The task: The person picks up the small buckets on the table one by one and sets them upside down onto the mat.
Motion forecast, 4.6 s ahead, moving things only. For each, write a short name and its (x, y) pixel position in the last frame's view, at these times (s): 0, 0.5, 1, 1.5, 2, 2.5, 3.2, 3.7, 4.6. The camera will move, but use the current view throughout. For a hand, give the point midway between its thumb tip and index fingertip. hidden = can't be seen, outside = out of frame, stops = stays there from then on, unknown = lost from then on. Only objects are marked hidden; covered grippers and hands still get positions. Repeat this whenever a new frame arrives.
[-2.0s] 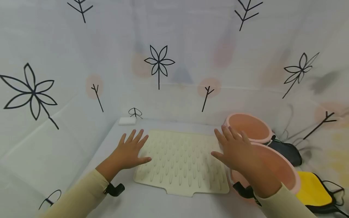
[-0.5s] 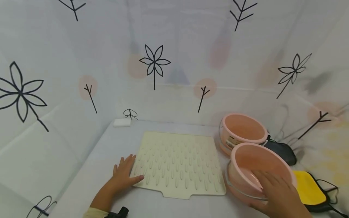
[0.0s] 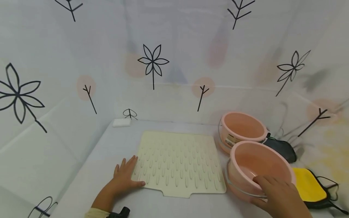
small pink bucket: (260, 171) (260, 171) (260, 171) (257, 168) (245, 161) (226, 154) (199, 152) (191, 152) (186, 153)
right hand: (256, 195) (258, 198) (258, 199) (258, 196) (247, 189) (232, 183) (210, 177) (204, 170) (201, 168)

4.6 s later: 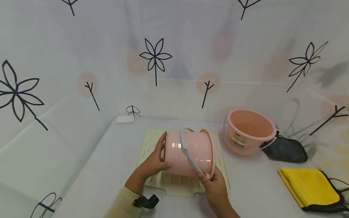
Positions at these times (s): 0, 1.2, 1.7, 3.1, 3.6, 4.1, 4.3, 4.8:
small pink bucket: (189, 153) (178, 150) (168, 145) (146, 135) (155, 144) (159, 146) (161, 146) (162, 146)
left hand: (174, 146) (164, 142) (154, 137) (139, 122) (158, 130) (173, 135) (177, 135) (178, 133)
right hand: (204, 168) (204, 173) (219, 171) unknown

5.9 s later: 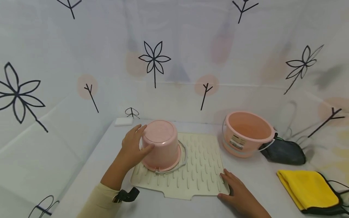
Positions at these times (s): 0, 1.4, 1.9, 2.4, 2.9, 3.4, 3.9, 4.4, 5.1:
small pink bucket with label: (248, 134) (248, 134) (248, 134) (248, 134) (248, 134) (250, 134) (250, 134) (250, 135) (240, 137)
left hand: (155, 136) (150, 175) stops
right hand: (223, 186) (223, 187) (236, 178) (258, 161) (261, 149) (257, 149) (260, 150) (257, 153) (250, 156)

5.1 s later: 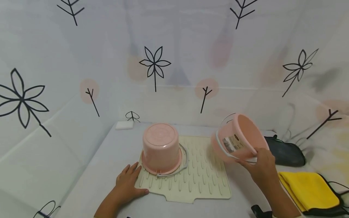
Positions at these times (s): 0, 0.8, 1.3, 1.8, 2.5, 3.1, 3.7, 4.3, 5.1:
small pink bucket with label: (240, 139) (230, 144) (228, 145) (228, 145) (223, 148) (222, 150) (220, 147) (217, 136) (209, 136)
right hand: (251, 157) (246, 158) (245, 157) (245, 158) (241, 163) (238, 163) (233, 165) (227, 183) (226, 191)

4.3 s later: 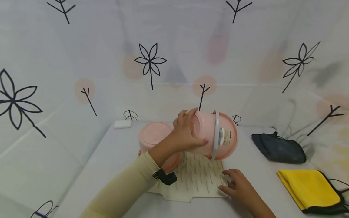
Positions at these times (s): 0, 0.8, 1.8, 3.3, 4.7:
small pink bucket with label: (214, 134) (206, 135) (199, 139) (204, 145) (201, 148)
left hand: (208, 125) (218, 120) (212, 123) (223, 130) (174, 148)
right hand: (225, 182) (224, 189) stops

